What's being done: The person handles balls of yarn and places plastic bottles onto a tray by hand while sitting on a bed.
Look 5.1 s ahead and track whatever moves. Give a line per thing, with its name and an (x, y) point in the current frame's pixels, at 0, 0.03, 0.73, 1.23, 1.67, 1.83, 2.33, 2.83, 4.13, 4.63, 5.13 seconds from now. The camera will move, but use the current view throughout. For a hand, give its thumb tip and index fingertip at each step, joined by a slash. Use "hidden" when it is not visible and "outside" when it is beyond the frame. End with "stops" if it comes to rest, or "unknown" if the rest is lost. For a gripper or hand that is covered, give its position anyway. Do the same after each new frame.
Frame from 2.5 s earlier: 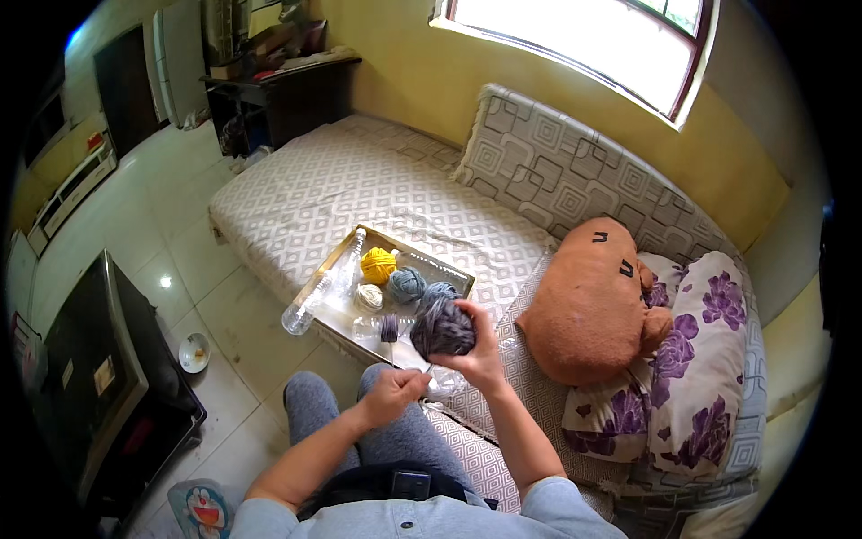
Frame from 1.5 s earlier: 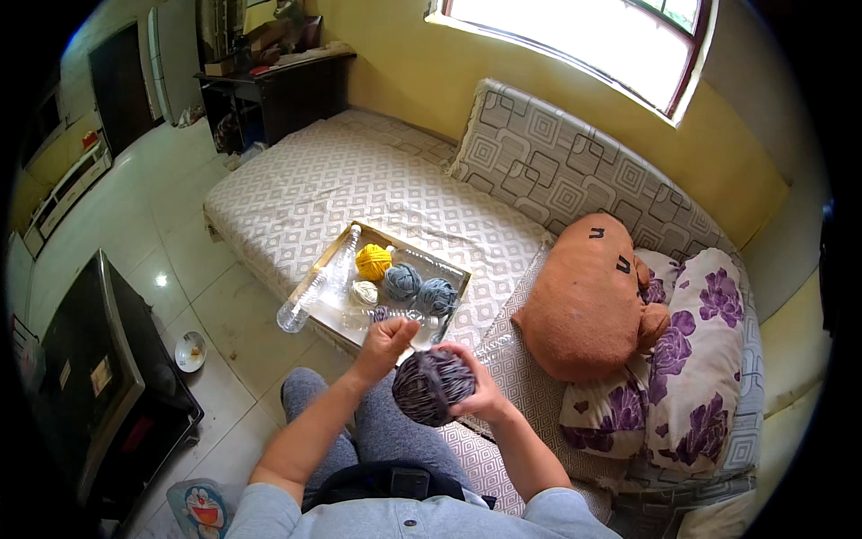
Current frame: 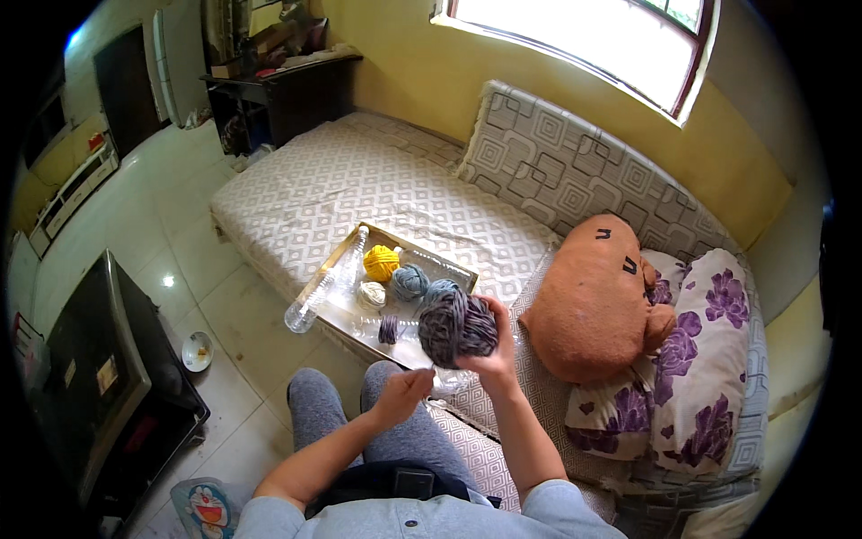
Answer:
purple-gray yarn ball: (458, 330) (457, 326) (445, 336) (451, 332) (441, 395) (457, 347) (439, 376) (414, 359) (432, 371) (431, 394) (440, 373)
left hand: (429, 371)/(426, 390) (432, 376)/(426, 394) (430, 383)/(418, 396) (425, 369)/(422, 388) (423, 332)/(418, 351) (435, 373)/(433, 382) (413, 333)/(423, 346) (372, 344)/(413, 342) (417, 333)/(425, 346) (423, 336)/(420, 355) (430, 350)/(418, 368)
right hand: (455, 364)/(472, 301) (450, 356)/(473, 297) (437, 364)/(458, 312) (451, 364)/(470, 301) (456, 419)/(445, 356) (479, 373)/(480, 312) (456, 398)/(451, 337) (428, 396)/(445, 333) (443, 400)/(439, 332) (444, 421)/(431, 359) (439, 399)/(442, 344)

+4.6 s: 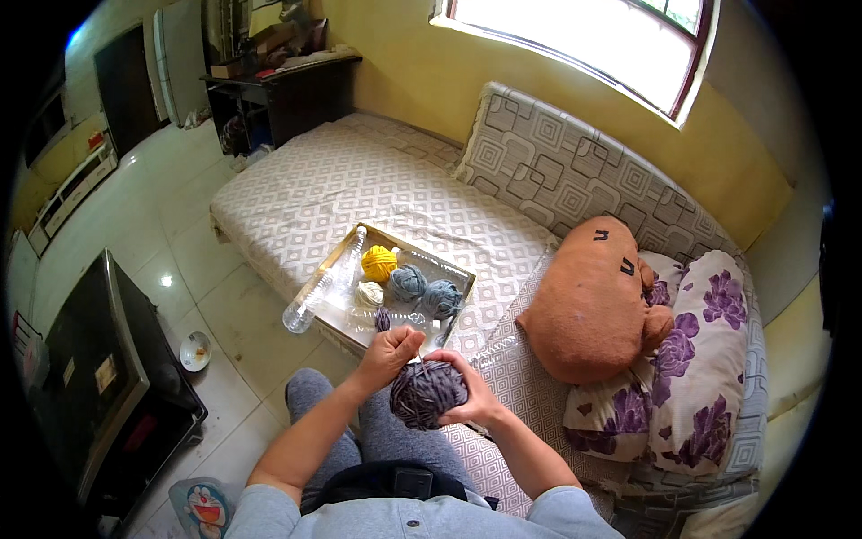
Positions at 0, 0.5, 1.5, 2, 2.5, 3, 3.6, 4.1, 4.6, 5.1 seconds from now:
purple-gray yarn ball: (428, 393) (437, 373) (457, 321) (452, 360) (440, 389) (434, 382) (440, 371) (452, 332) (455, 341) (442, 374)
left hand: (420, 336)/(418, 354) (427, 349)/(415, 367) (435, 373)/(426, 390) (434, 365)/(435, 368) (430, 331)/(419, 352) (425, 337)/(408, 356) (428, 344)/(412, 363) (430, 379)/(420, 396) (431, 375)/(428, 388) (425, 342)/(424, 363)
right hand: (441, 420)/(428, 359) (437, 398)/(439, 344) (448, 347)/(476, 291) (468, 388)/(464, 321) (453, 413)/(445, 350) (438, 407)/(436, 353) (442, 397)/(444, 345) (446, 358)/(466, 304) (466, 369)/(469, 303) (458, 401)/(447, 335)

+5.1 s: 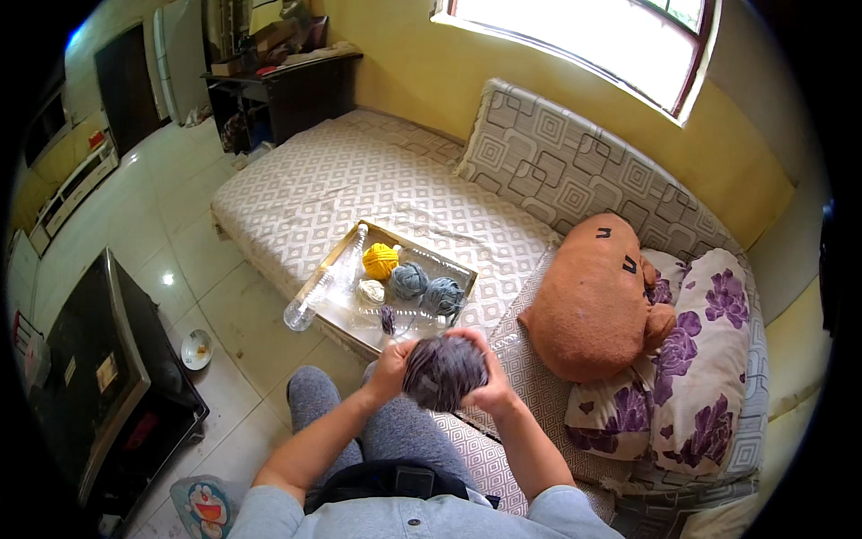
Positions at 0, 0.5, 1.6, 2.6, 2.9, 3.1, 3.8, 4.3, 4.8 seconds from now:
purple-gray yarn ball: (444, 373) (433, 393) (448, 343) (448, 368) (445, 346) (433, 404) (437, 395) (431, 401) (435, 377)
left hand: (427, 340)/(426, 362) (420, 329)/(410, 350) (437, 369)/(422, 384) (426, 355)/(423, 374) (432, 369)/(415, 388) (422, 336)/(407, 359) (421, 344)/(415, 365) (421, 338)/(409, 363) (422, 352)/(417, 369)
right hand: (460, 401)/(449, 334) (446, 419)/(432, 359) (442, 373)/(461, 319) (460, 396)/(455, 329) (442, 378)/(455, 324) (446, 425)/(435, 363) (455, 418)/(440, 354) (441, 422)/(431, 367) (441, 399)/(444, 344)

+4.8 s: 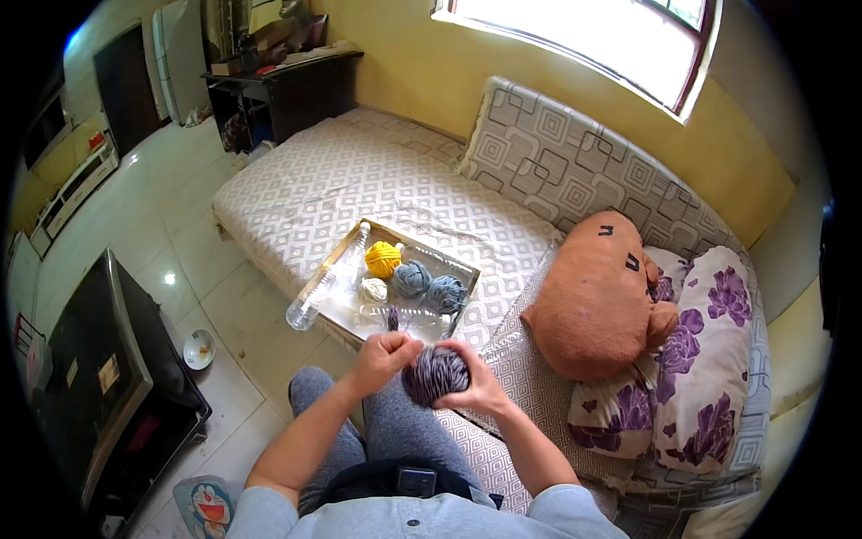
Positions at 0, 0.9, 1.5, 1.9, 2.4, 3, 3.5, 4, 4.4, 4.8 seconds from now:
purple-gray yarn ball: (436, 376) (419, 363) (437, 365) (463, 330) (460, 356) (459, 364) (438, 392) (442, 365) (462, 319) (441, 395)
left hand: (423, 351)/(417, 369) (388, 367)/(420, 337) (402, 317)/(431, 314) (430, 386)/(423, 397) (430, 344)/(434, 359) (425, 339)/(421, 363) (425, 324)/(419, 347) (432, 352)/(419, 369) (442, 371)/(431, 390) (427, 337)/(423, 360)
right hand: (442, 398)/(444, 343) (419, 405)/(456, 326) (443, 401)/(453, 326) (459, 357)/(477, 303) (483, 383)/(472, 315) (483, 394)/(469, 321) (454, 414)/(440, 353) (444, 395)/(447, 337) (454, 351)/(478, 293) (458, 418)/(441, 353)

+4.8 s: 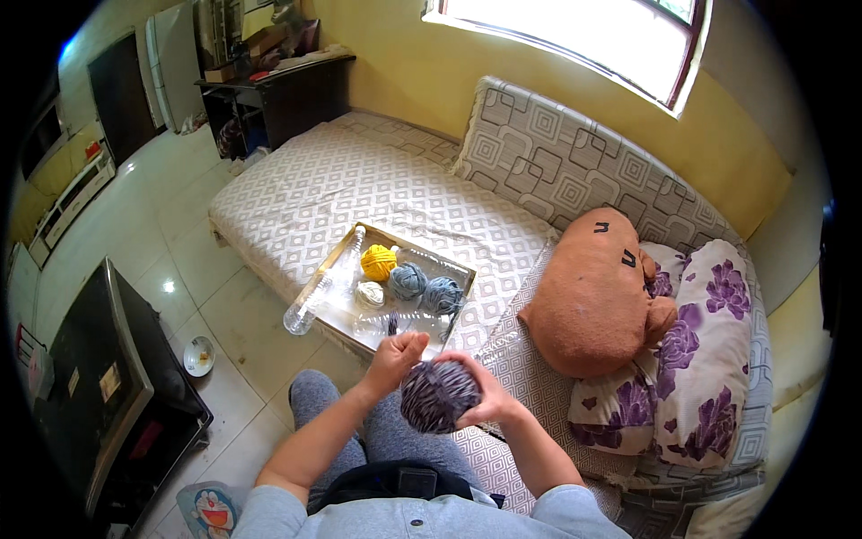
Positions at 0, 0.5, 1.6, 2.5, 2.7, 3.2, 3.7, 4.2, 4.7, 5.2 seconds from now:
purple-gray yarn ball: (439, 396) (436, 390) (451, 336) (429, 397) (451, 338) (437, 380) (426, 386) (445, 337) (457, 329) (448, 354)
left hand: (425, 339)/(421, 361) (429, 339)/(415, 360) (432, 367)/(420, 386) (423, 333)/(411, 356) (424, 366)/(422, 385) (418, 340)/(415, 360) (416, 332)/(402, 356) (431, 376)/(418, 393) (429, 372)/(425, 391) (420, 357)/(418, 380)
right hand: (456, 418)/(439, 355) (446, 416)/(436, 359) (444, 367)/(465, 311) (447, 422)/(431, 357) (457, 373)/(466, 302) (454, 409)/(441, 338) (433, 413)/(429, 352) (437, 368)/(456, 312) (455, 362)/(472, 301) (463, 384)/(459, 315)

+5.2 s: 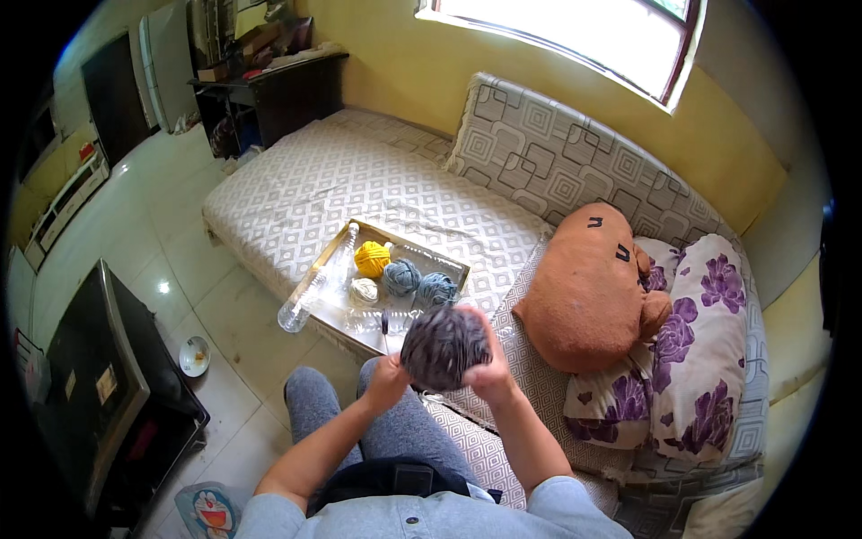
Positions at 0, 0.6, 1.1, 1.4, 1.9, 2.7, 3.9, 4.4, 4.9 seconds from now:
purple-gray yarn ball: (444, 349) (447, 351) (436, 392) (449, 329) (452, 336) (443, 337) (442, 327) (447, 334) (437, 388)
left hand: (417, 352)/(415, 376) (418, 355)/(419, 375) (418, 339)/(410, 363) (432, 377)/(421, 394) (427, 367)/(422, 386) (425, 370)/(409, 386) (429, 372)/(417, 391) (426, 364)/(421, 382) (416, 340)/(413, 365)
right hand: (460, 379)/(455, 310) (465, 380)/(457, 312) (456, 416)/(436, 350) (447, 361)/(460, 303) (462, 371)/(463, 303) (438, 367)/(453, 311) (440, 359)/(455, 300) (459, 366)/(462, 299) (461, 412)/(436, 345)

